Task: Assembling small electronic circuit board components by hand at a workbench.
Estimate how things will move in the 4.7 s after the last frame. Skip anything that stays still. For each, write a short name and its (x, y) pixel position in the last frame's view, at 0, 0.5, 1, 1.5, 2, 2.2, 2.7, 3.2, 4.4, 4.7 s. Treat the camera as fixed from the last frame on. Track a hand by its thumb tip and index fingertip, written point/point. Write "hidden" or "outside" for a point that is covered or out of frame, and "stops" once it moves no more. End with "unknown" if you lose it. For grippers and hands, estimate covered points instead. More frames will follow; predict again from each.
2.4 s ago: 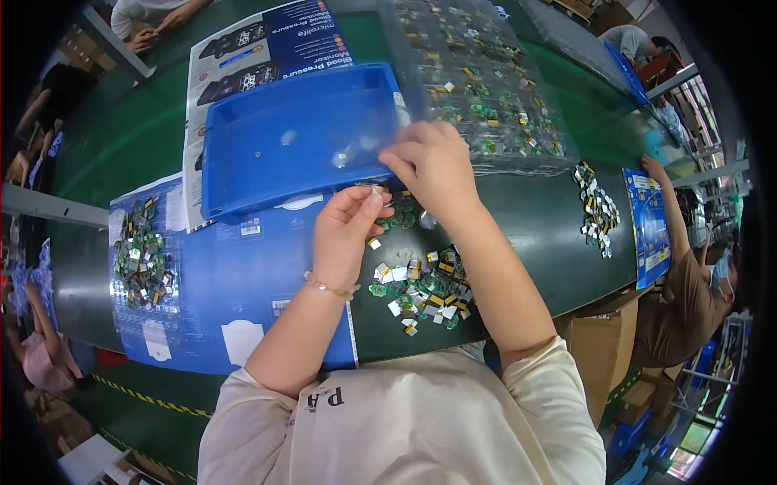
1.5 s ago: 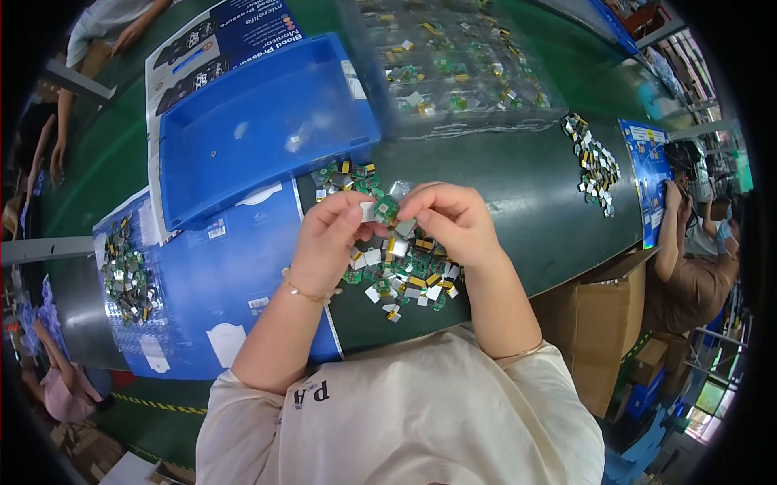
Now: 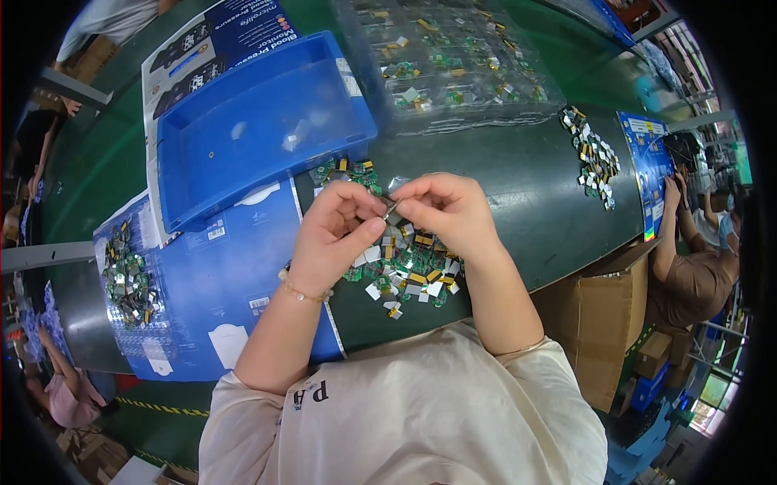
small green circuit board with white square panel: (388, 211) (392, 239) (394, 215) (395, 211) (389, 208) (388, 206) (387, 204) (386, 203) (383, 198) (380, 192)
left hand: (379, 224)/(375, 203) (376, 236)/(386, 230) (374, 218)/(386, 211) (373, 217)/(384, 209) (366, 208)/(380, 203) (364, 205)/(378, 200) (361, 200)/(377, 196) (362, 200)/(377, 194) (375, 207)/(381, 202) (365, 202)/(374, 191)
right hand: (402, 206)/(399, 197) (399, 240)/(409, 226) (397, 226)/(407, 214) (397, 215)/(403, 211) (390, 213)/(397, 211) (391, 210)/(399, 207) (390, 209)/(406, 207) (389, 208)/(405, 205) (395, 202)/(397, 190) (399, 198)/(407, 192)

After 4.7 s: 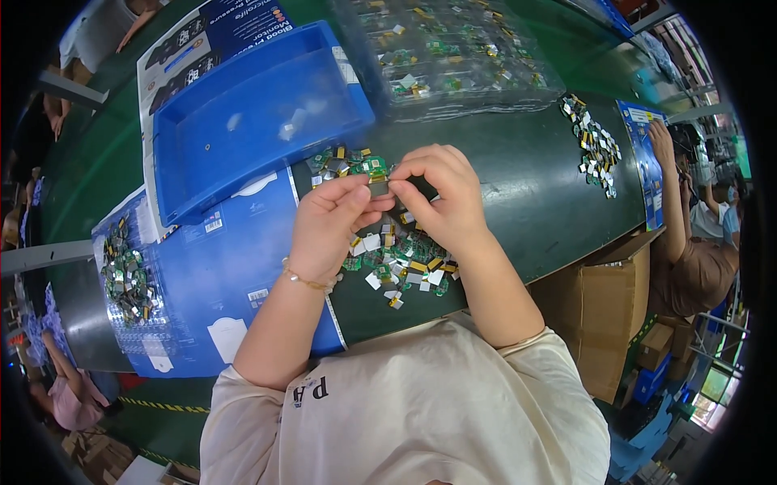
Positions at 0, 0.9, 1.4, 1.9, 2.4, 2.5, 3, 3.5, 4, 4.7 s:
small green circuit board with white square panel: (378, 179) (384, 181) (379, 182) (364, 166) (364, 166) (364, 166) (358, 165) (358, 177) hidden hidden
small green circuit board with white square panel: hidden hidden hidden hidden hidden hidden hidden hidden (377, 237) (368, 202)
left hand: (362, 189)/(371, 179) (374, 201)/(375, 184) (368, 193)/(372, 180) (359, 189)/(365, 174) (356, 187)/(361, 173) (355, 188)/(361, 173) (348, 176)/(355, 166) (345, 174)/(350, 183) (332, 168)/(334, 157) (357, 183)/(377, 197)
right hand: (397, 185)/(405, 178) (401, 187)/(407, 178) (399, 196)/(405, 189) (395, 192)/(385, 171) (390, 195)/(384, 181) (389, 195)/(385, 182) (405, 175)/(410, 173) (406, 169)/(409, 142) (384, 246)/(377, 229) (390, 204)/(363, 174)

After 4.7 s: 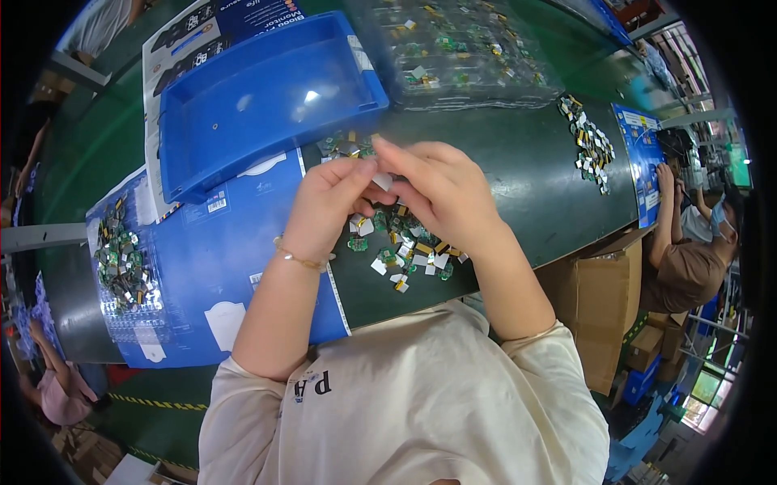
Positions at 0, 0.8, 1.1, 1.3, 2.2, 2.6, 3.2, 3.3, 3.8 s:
small green circuit board with white square panel: (381, 181) (335, 137) (366, 155) (366, 158) (335, 143) (363, 157) (388, 170) (389, 172) (392, 184)
left hand: (371, 162)/(388, 178) (321, 140)/(333, 139) (349, 153)/(360, 151) (351, 155)/(356, 145) (310, 146)/(328, 129) (338, 153)/(354, 137) (373, 170)/(366, 164) (370, 172)/(370, 164) (375, 183)/(386, 178)
right hand: (402, 185)/(381, 151) (374, 183)/(365, 167) (380, 164)/(370, 135) (379, 168)/(371, 142) (364, 103)/(361, 92) (393, 156)/(388, 142) (394, 177)/(400, 173) (397, 181)/(404, 175) (398, 183)/(402, 176)

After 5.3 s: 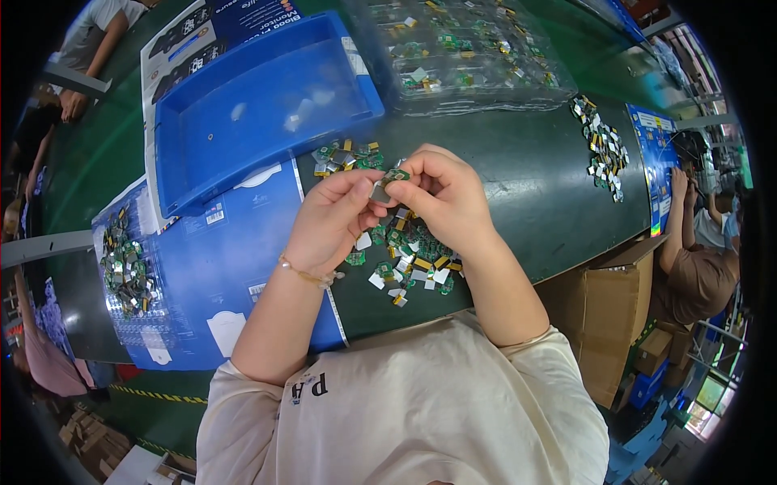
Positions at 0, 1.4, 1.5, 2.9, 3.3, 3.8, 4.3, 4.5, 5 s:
small green circuit board with white square panel: (388, 186) (383, 179) (382, 179) (380, 172) (383, 175) (366, 163) (348, 160) (348, 162) hidden
left hand: (360, 182)/(379, 176) (366, 179)/(379, 173) (368, 181)/(379, 174) (365, 182)/(374, 168) (370, 185)/(375, 169) (351, 172)/(359, 155) (334, 164)/(340, 159) (341, 166)/(340, 158) (338, 165)/(341, 149)
right hand: (390, 190)/(400, 187) (393, 182)/(413, 178) (394, 181)/(415, 177) (396, 182)/(408, 174) (399, 176)/(409, 172) (400, 183)/(408, 178) (412, 170)/(417, 159) (403, 176)/(409, 158) (378, 242)/(377, 228)

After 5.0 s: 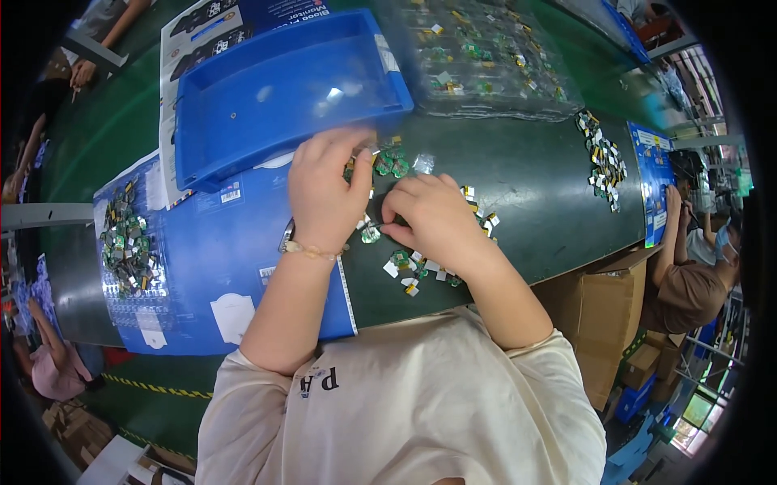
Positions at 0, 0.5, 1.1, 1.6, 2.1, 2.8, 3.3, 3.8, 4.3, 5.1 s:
small green circuit board with white square panel: hidden (401, 171) (400, 166) (390, 162) (360, 140) (407, 179) (408, 181) (407, 173) (408, 185) (410, 174)
left hand: (364, 153)/(368, 138) (396, 173)/(399, 172) (395, 174)/(394, 166) (376, 163)/(381, 154) (340, 143)/(357, 130) (379, 166)/(399, 173) (388, 175)/(392, 173) (393, 180)/(392, 167) (393, 177)/(399, 172) (387, 170)/(402, 170)
right hand: (393, 232)/(394, 218) (417, 182)/(414, 170) (413, 184)/(411, 163) (407, 172)/(415, 161) (386, 114)/(378, 94) (427, 184)/(425, 183) (423, 178)/(421, 177) (422, 169)/(418, 167) (413, 188)/(421, 182) (411, 178)/(416, 178)

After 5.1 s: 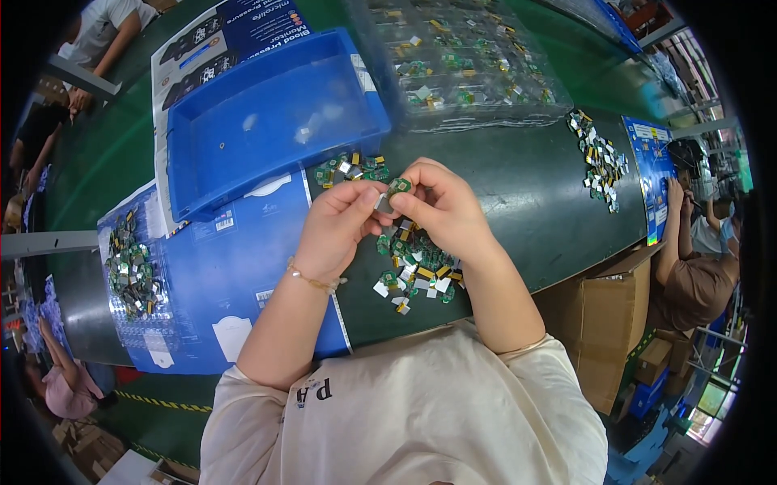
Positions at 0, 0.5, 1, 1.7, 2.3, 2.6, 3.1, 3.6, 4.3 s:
small green circuit board with white square panel: (392, 195) (389, 192) (389, 192) (394, 194) (383, 179) (381, 180) (383, 181) (387, 186) (371, 173)
left hand: (369, 193)/(386, 191) (368, 190)/(383, 187) (367, 188)/(382, 186) (381, 209)/(382, 195) (370, 190)/(377, 179) (367, 192)/(374, 179) (374, 197)/(375, 181) (377, 201)/(379, 186) (363, 188)/(374, 175)
right hand: (392, 200)/(398, 199) (392, 199)/(400, 197) (391, 199)/(405, 194) (394, 203)/(403, 181) (398, 190)/(403, 162) (396, 193)/(405, 180) (399, 191)/(406, 182) (404, 188)/(411, 185) (396, 197)/(387, 179)

